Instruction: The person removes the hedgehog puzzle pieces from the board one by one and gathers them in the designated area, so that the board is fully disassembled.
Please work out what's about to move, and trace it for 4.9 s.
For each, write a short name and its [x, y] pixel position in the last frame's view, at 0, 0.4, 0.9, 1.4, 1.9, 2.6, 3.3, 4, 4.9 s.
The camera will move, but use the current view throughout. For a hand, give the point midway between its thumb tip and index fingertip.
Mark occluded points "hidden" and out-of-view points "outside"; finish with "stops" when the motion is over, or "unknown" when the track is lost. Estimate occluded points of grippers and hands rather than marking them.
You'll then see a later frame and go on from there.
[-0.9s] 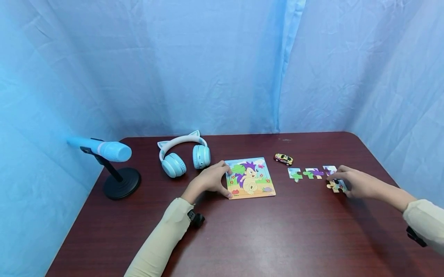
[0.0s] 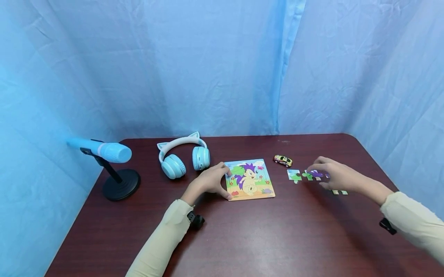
cream hedgehog face puzzle piece: [250, 178] [250, 178] [250, 178] [250, 178] [249, 178] [249, 178] [248, 177] [251, 175] [283, 179]
right hand: [315, 178] [284, 177] [257, 177] [249, 177] [248, 179] [247, 179] [248, 178] [249, 176] [283, 178]

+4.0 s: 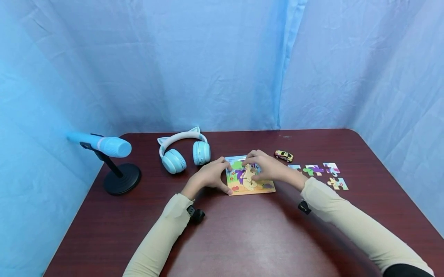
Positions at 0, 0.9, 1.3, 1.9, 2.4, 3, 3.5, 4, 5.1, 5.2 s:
cream hedgehog face puzzle piece: [251, 171] [284, 175] [307, 180] [320, 184] stops
right hand: [250, 172] [283, 174] [306, 178] [317, 184] [320, 184] [320, 184] [316, 181] [291, 178] [245, 175] [244, 174]

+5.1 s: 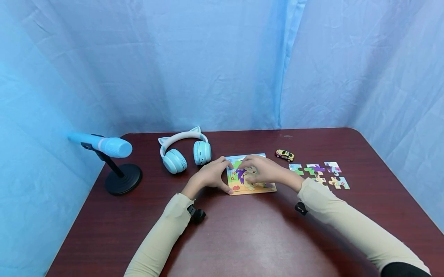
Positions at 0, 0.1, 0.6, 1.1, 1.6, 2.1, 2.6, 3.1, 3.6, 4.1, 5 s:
purple and green edge puzzle piece: [237, 175] [237, 175] [237, 175] [238, 175] [238, 175] [238, 174] [238, 174] [238, 174] [240, 174] [256, 173] [290, 179]
right hand: [246, 174] [245, 174] [242, 174] [241, 175] [241, 175] [241, 175] [241, 175] [241, 174] [243, 174] [257, 174] [291, 179]

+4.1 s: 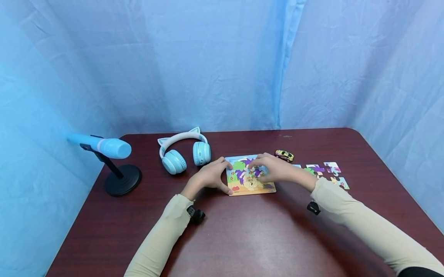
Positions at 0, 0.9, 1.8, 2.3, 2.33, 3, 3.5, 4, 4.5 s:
purple and green edge puzzle piece: [255, 174] [290, 179] [301, 186] [302, 185] [302, 185] [303, 185] [303, 184] hidden hidden
right hand: [257, 174] [291, 179] [301, 185] [304, 184] [304, 184] [305, 184] [301, 182] [281, 181] [264, 182]

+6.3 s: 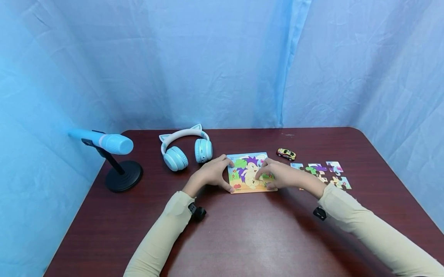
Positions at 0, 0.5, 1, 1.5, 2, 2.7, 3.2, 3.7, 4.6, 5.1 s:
green and orange corner puzzle piece: [265, 182] [265, 181] [264, 180] [270, 180] [302, 182] [343, 189] [348, 196] stops
right hand: [265, 183] [265, 181] [265, 181] [272, 180] [301, 182] [341, 189] [346, 195] stops

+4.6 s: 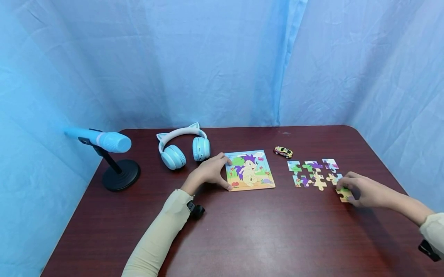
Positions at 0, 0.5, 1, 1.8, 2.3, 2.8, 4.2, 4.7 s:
right hand: [344, 193] [341, 191] [310, 180] [257, 178] [250, 182] stops

